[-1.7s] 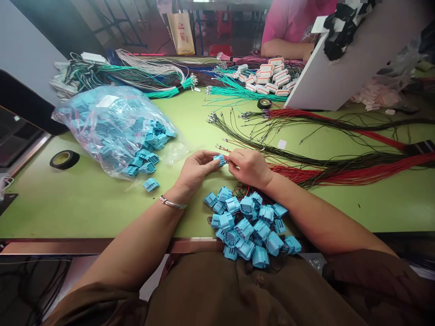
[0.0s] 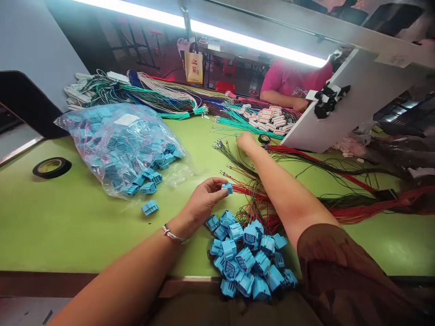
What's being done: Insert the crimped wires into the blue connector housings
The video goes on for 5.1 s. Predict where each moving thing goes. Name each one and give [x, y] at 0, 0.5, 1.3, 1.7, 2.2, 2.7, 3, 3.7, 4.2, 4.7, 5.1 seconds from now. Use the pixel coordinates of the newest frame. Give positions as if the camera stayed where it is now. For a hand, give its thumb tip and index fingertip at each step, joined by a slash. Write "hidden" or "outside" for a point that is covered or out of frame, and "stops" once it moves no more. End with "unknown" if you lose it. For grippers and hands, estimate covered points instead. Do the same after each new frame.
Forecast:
blue connector housing: [227, 188] [226, 187] [230, 191] [229, 190] [240, 198] hidden hidden hidden hidden hidden hidden
blue connector housing: [150, 207] [150, 207] [150, 207] [150, 207] [150, 207] [150, 207] [156, 206] [221, 181] [227, 185] [231, 186] [231, 186]
red crimped wire: [256, 194] [283, 205] [282, 207] [281, 207] [273, 206] hidden hidden hidden hidden hidden hidden
dark crimped wire: [285, 158] [286, 197] [280, 201] [278, 201] [273, 201] hidden hidden hidden hidden hidden hidden
left hand: [232, 189]/[227, 183] [229, 190]/[224, 181] [234, 195]/[229, 186] [233, 193]/[228, 185] [244, 208]/[244, 197] [157, 201]/[155, 202] [164, 209]/[163, 200] [222, 176]/[227, 174] [227, 181]/[231, 177] [232, 185]/[231, 179] [234, 186]/[233, 180]
right hand: [236, 141]/[237, 143] [239, 187]/[239, 191] [233, 191]/[236, 196] [235, 192]/[232, 195] [245, 181]/[241, 185] [230, 188]/[230, 190] [231, 186]/[230, 187] [238, 184]/[236, 185] [237, 188]/[236, 191] [235, 189]/[233, 192] [234, 191]/[235, 196]

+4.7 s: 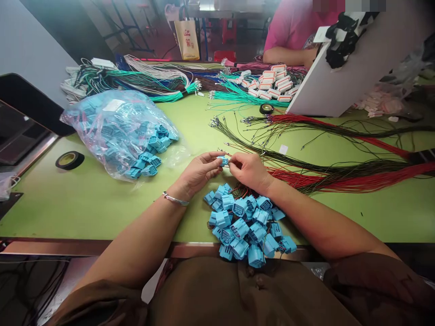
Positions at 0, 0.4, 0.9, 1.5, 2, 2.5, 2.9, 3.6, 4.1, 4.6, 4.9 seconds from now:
red crimped wire: [277, 175] [276, 175] [254, 169] [253, 169] [286, 178] [271, 183] [281, 176] [279, 177] hidden hidden hidden
dark crimped wire: hidden hidden [291, 130] [288, 130] [287, 165] [284, 167] [281, 170] [280, 171] hidden hidden hidden
left hand: [224, 160]/[225, 155] [226, 161]/[226, 156] [221, 154]/[222, 150] [221, 156]/[224, 152] [220, 157]/[225, 151] [226, 159]/[227, 154] [224, 157]/[223, 153] [227, 160]/[226, 155] [233, 203]/[241, 188] unknown
right hand: [231, 164]/[229, 169] [231, 167]/[231, 172] [239, 123]/[237, 124] [231, 118]/[235, 115] [234, 162]/[236, 168] [232, 162]/[237, 169] [232, 161]/[233, 165] [231, 165]/[233, 167] [228, 163]/[229, 163] stops

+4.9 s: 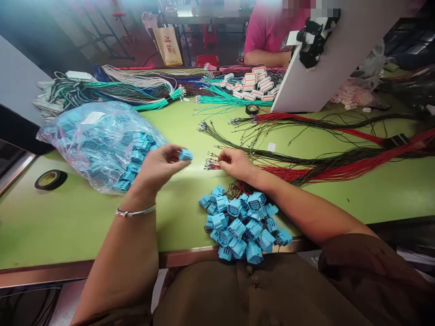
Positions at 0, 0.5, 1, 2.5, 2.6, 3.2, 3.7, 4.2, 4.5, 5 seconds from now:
blue connector housing: [186, 156] [213, 162] [211, 161] [215, 164] stops
red crimped wire: [268, 172] [266, 173] [267, 173] [268, 173] [267, 172] [272, 172] [239, 170] [237, 170] [241, 171] [262, 182]
dark crimped wire: hidden hidden hidden hidden hidden hidden [271, 130] [249, 130] [258, 148] [272, 164]
left hand: [189, 161]/[186, 154] [213, 167]/[217, 158] [210, 163]/[212, 153] [215, 165]/[214, 158] [214, 164]/[213, 157] [218, 166]/[217, 159] [214, 164]/[215, 158] [216, 164]/[215, 159] [215, 164]/[215, 158] [213, 162]/[215, 156]
right hand: [221, 162]/[219, 163] [221, 167]/[219, 172] [223, 165]/[223, 170] [223, 167]/[222, 170] [223, 167]/[222, 168] [224, 160]/[223, 163] [223, 134]/[225, 135] [188, 119]/[188, 125] [206, 135]/[207, 141] [224, 164]/[230, 170]

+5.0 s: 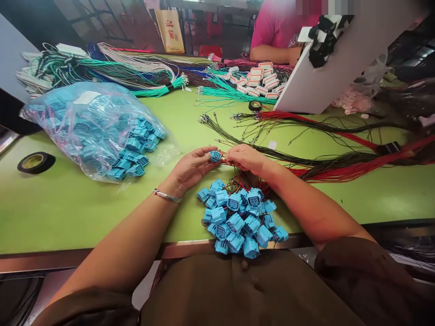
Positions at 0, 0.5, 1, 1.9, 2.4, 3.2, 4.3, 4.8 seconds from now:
blue connector housing: [215, 157] [216, 158] [215, 157] [259, 188] stops
blue connector housing: hidden hidden hidden hidden hidden [186, 140] [213, 157] [215, 159]
red crimped wire: [262, 178] [262, 179] [272, 171] hidden hidden hidden hidden hidden
left hand: [213, 155]/[216, 149] [214, 156]/[217, 150] [216, 156]/[215, 151] [222, 193]/[227, 180] unknown
right hand: [225, 158]/[231, 164] [225, 159]/[230, 166] [222, 159]/[227, 164] [222, 159]/[221, 160] [220, 158]/[221, 160] [226, 153]/[226, 159] [228, 154]/[232, 161] [222, 159]/[229, 165]

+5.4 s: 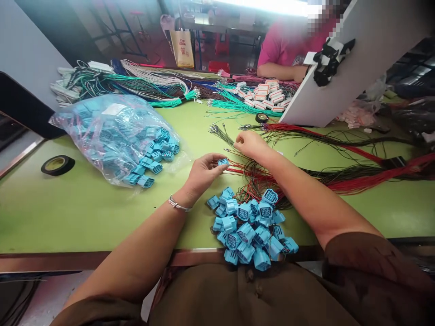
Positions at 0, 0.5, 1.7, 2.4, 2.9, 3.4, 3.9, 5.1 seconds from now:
blue connector housing: [223, 162] [222, 162] [223, 163] [224, 166] [227, 168] [256, 205] stops
red crimped wire: [251, 174] [250, 174] [283, 182] [285, 181] [283, 182] hidden hidden hidden
dark crimped wire: [282, 158] [281, 147] [281, 174] [281, 174] [280, 176] hidden hidden hidden
left hand: [230, 165]/[226, 159] [230, 165]/[226, 159] [222, 163]/[225, 156] [228, 164]/[226, 161] [230, 166]/[228, 162] [217, 173]/[217, 174] [174, 159]/[177, 154] [232, 171]/[229, 158]
right hand: [236, 147]/[236, 146] [237, 141]/[240, 143] [232, 167]/[232, 171] [232, 168]/[232, 172] [234, 171]/[235, 176] [228, 178]/[226, 177] [224, 180]/[224, 180] [231, 163]/[233, 167]

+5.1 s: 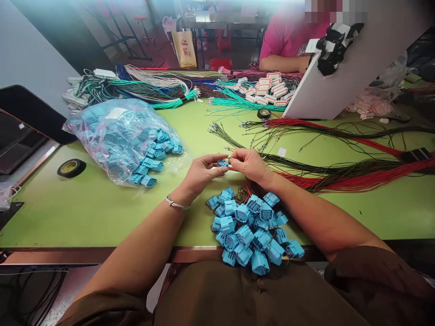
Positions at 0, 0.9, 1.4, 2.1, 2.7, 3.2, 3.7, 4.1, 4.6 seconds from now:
red crimped wire: [280, 176] [279, 176] [279, 177] [281, 177] [249, 173] [246, 174] [247, 174] [246, 174] [241, 175]
dark crimped wire: hidden hidden hidden hidden hidden [291, 138] [291, 135] [285, 142] [258, 142]
left hand: [230, 168]/[228, 156] [225, 166]/[220, 155] [229, 168]/[224, 157] [227, 166]/[222, 156] [229, 164]/[224, 154] [220, 156]/[221, 154] [221, 157]/[222, 156] stops
right hand: [230, 160]/[232, 165] [231, 161]/[233, 165] [230, 164]/[231, 168] [228, 164]/[233, 165] [231, 159]/[233, 161] [245, 140]/[245, 142] [246, 133]/[248, 136] [243, 140]/[243, 142] [205, 133]/[203, 139]

